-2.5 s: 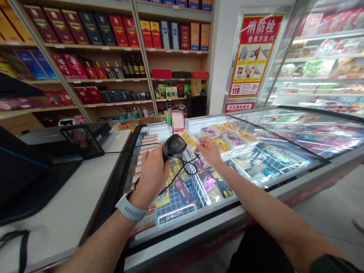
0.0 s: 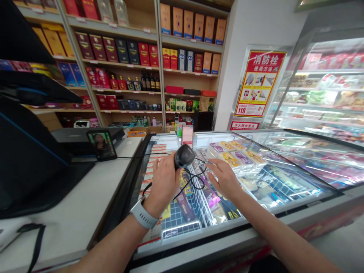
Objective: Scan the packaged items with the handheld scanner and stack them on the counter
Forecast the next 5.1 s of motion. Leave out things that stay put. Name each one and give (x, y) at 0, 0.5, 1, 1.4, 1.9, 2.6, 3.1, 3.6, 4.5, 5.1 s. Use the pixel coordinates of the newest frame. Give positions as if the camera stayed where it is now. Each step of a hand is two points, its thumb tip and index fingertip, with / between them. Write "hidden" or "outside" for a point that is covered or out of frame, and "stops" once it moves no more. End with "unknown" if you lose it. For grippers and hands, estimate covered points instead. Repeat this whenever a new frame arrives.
clear packet with purple label: hidden hidden hidden (191, 169) (197, 161) (193, 163) (193, 166) (198, 157) (200, 154) (201, 154)

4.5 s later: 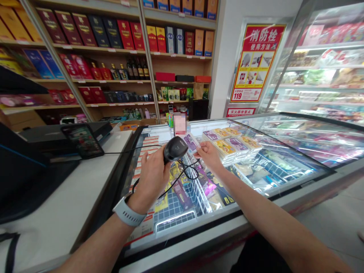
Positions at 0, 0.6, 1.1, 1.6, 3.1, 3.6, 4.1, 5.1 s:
black handheld barcode scanner: (175, 149) (175, 149) (175, 150) (174, 149) (167, 144) (169, 146) (170, 148) (168, 147)
clear packet with purple label: (191, 143) (191, 144) (191, 144) (190, 143) (212, 135) stops
left hand: (168, 161)/(168, 146) (169, 161)/(169, 148) (169, 161)/(168, 147) (168, 160)/(168, 146) (162, 156)/(160, 145) stops
right hand: (196, 147)/(201, 146) (196, 148)/(200, 146) (195, 148)/(200, 147) (195, 148)/(198, 147) (215, 137)/(215, 139) unknown

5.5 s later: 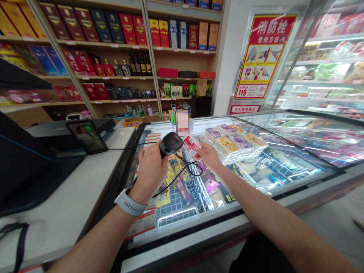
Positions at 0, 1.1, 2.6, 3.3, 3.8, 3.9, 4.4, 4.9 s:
clear packet with red label: (192, 144) (191, 139) (191, 139) (191, 140) (191, 139) (191, 138) (211, 128) (227, 136)
left hand: (166, 155)/(163, 142) (169, 157)/(169, 142) stops
right hand: (194, 148)/(194, 147) (196, 144)/(196, 143) (196, 144)/(196, 142) (196, 144)/(197, 143) (196, 144)/(196, 142) (196, 144)/(196, 142) (217, 134)/(216, 129) (232, 149)/(228, 144)

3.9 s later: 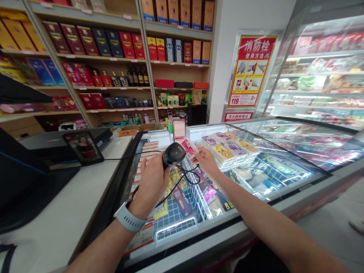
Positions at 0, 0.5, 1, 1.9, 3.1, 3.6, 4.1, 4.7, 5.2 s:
black handheld barcode scanner: (173, 155) (175, 155) (173, 155) (178, 157) (307, 156) (363, 163) (243, 151) (248, 152) (246, 151)
clear packet with red label: (188, 147) (207, 137) (222, 144) (224, 148) stops
left hand: (167, 166)/(166, 152) (168, 167)/(167, 154) (167, 165)/(166, 152) (174, 171)/(176, 154) (214, 205)/(224, 185) (201, 265)/(198, 262) unknown
right hand: (193, 152)/(193, 151) (213, 142)/(211, 138) (227, 156)/(223, 151) (170, 168)/(165, 162) (323, 164)/(291, 156) outside/(337, 163) (246, 156)/(234, 151) (251, 153)/(239, 150) (248, 153)/(237, 150)

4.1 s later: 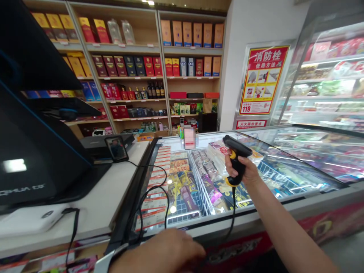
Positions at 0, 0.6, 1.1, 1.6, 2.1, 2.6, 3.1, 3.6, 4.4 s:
black handheld barcode scanner: (237, 154) (244, 155) (242, 155) (239, 156) (225, 146) (199, 162) (202, 160) stops
clear packet with red label: (222, 150) (222, 150) (225, 152) (220, 151) (177, 155) (169, 152) (171, 155) (172, 155) (160, 149)
right hand: (239, 158)/(230, 154) (246, 156)/(237, 153) (244, 156)/(235, 154) (241, 157)/(232, 155) (221, 151)/(217, 149) (197, 166)/(197, 170) (200, 164)/(200, 167) (200, 165)/(202, 172) (201, 163)/(200, 166)

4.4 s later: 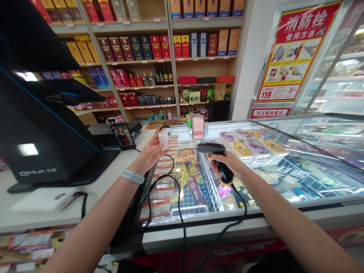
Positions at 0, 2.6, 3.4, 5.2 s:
black handheld barcode scanner: (214, 152) (227, 148) (222, 148) (212, 155)
clear packet with yellow label: hidden hidden (190, 157) (179, 146)
clear packet with red label: (164, 138) (135, 158) stops
left hand: (165, 146)/(165, 133) (217, 159)/(217, 161) (183, 160)/(183, 160) (179, 153)/(177, 153)
right hand: (212, 156)/(209, 158) (229, 154)/(222, 159) (223, 151)/(216, 153) (209, 161)/(214, 167)

